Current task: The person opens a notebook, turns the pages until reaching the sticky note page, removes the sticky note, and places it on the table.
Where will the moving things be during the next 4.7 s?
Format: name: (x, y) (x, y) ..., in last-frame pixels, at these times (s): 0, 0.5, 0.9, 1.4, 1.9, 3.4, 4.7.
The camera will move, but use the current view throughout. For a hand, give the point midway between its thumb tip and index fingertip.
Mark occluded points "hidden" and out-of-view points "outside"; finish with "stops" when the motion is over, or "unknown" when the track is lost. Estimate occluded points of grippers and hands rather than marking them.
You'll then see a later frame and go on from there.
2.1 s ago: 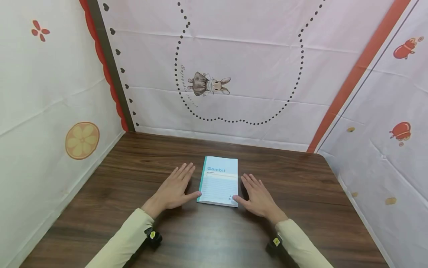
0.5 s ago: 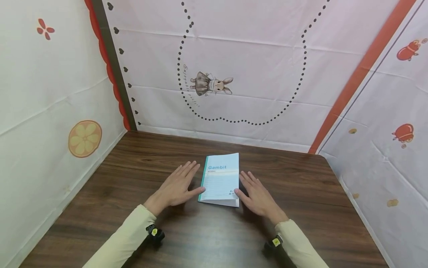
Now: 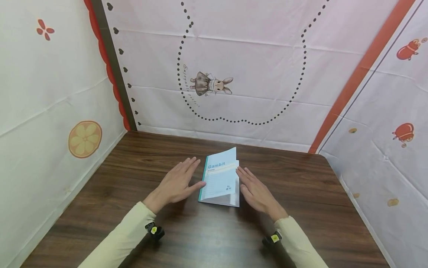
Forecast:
light blue notebook: (220, 179) (219, 179) (219, 179) (219, 178) (218, 179) (203, 176) (203, 176)
left hand: (198, 173) (208, 171) (216, 170) (221, 175) (213, 173) (170, 179) (170, 185)
right hand: (236, 178) (229, 175) (222, 174) (219, 175) (223, 179) (228, 194) (228, 194)

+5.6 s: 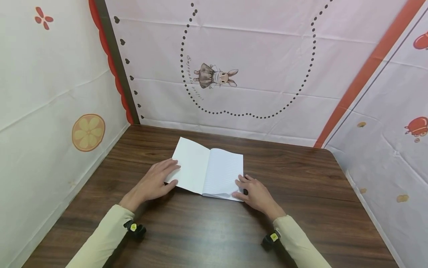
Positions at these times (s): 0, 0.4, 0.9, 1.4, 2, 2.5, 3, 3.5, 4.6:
light blue notebook: (207, 171) (209, 171) (215, 168) (217, 168) (217, 168) (216, 168) (213, 169) (210, 171) (207, 172)
left hand: (176, 175) (187, 172) (218, 185) (229, 195) (227, 189) (225, 184) (215, 177) (200, 172) (184, 175)

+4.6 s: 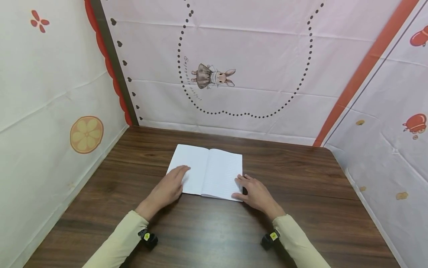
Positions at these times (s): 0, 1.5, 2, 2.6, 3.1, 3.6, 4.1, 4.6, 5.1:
left hand: (182, 176) (184, 184) (184, 184) (199, 179) (222, 194) (228, 192) (228, 189) (224, 183) (208, 175)

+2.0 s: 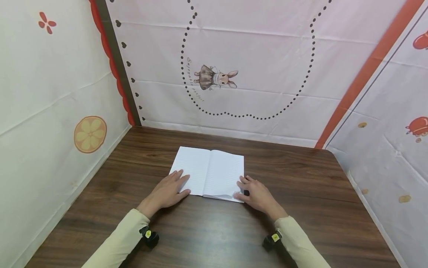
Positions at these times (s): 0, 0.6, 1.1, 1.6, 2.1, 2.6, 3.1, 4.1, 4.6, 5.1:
left hand: (186, 184) (201, 179) (224, 194) (230, 192) (230, 190) (225, 184) (210, 176) (178, 176) (172, 182) (173, 184)

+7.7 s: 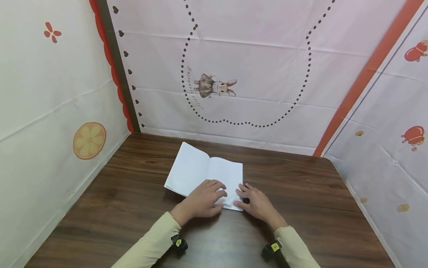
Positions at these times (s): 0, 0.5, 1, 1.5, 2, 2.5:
left hand: (222, 201) (228, 200) (227, 196) (222, 189) (204, 176) (180, 182)

